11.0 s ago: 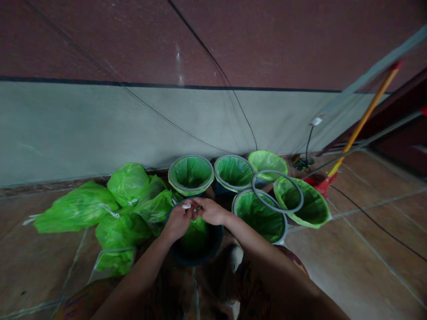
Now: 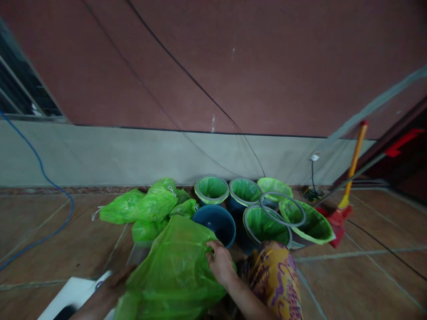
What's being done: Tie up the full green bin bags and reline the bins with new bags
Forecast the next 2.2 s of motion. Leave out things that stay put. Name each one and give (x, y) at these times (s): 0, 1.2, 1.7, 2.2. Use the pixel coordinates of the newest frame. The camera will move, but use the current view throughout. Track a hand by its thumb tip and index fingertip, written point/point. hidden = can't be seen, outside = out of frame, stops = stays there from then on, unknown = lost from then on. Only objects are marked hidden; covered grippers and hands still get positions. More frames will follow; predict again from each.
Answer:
empty green bin bag: (175, 271) (164, 264) (168, 249) (156, 235)
left hand: (136, 272)/(138, 262) (140, 229)/(139, 222) unknown
right hand: (211, 256)/(205, 246) (203, 246)/(203, 245) (211, 236)/(209, 232) (195, 244)/(190, 236)

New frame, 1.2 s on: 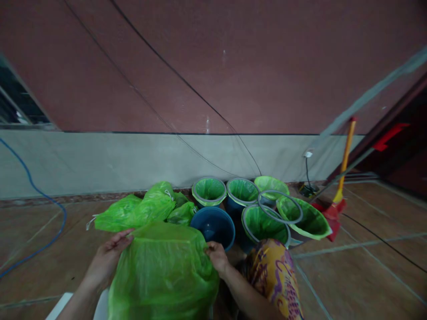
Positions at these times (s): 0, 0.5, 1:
empty green bin bag: (163, 271) (167, 256) (154, 242)
right hand: (203, 249)/(203, 248) (210, 239)/(208, 235) (194, 248)/(189, 240)

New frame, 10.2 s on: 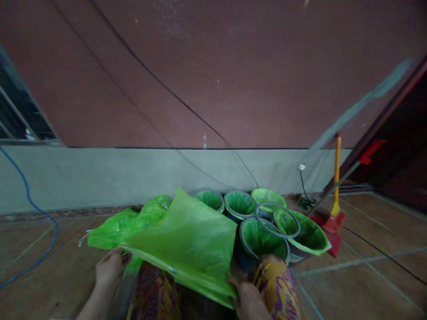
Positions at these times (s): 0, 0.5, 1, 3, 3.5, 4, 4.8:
empty green bin bag: (190, 244) (170, 278) (165, 293) (178, 277) (161, 291) (171, 276) (213, 248)

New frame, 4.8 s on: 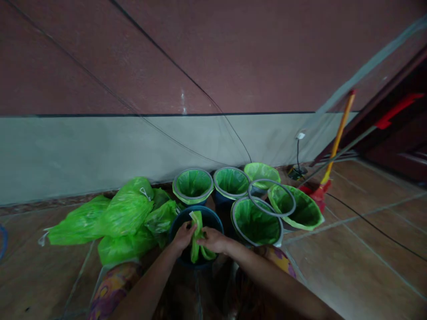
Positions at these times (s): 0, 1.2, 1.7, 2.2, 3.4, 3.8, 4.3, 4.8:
left hand: (197, 226)/(195, 224) (180, 226)/(186, 226) (187, 229)/(179, 214) unknown
right hand: (199, 243)/(199, 236) (216, 231)/(213, 216) (204, 220)/(203, 228) (228, 224)/(227, 219) (216, 221)/(217, 212) (210, 226)/(208, 221) (204, 223)/(201, 211) (207, 222)/(208, 221)

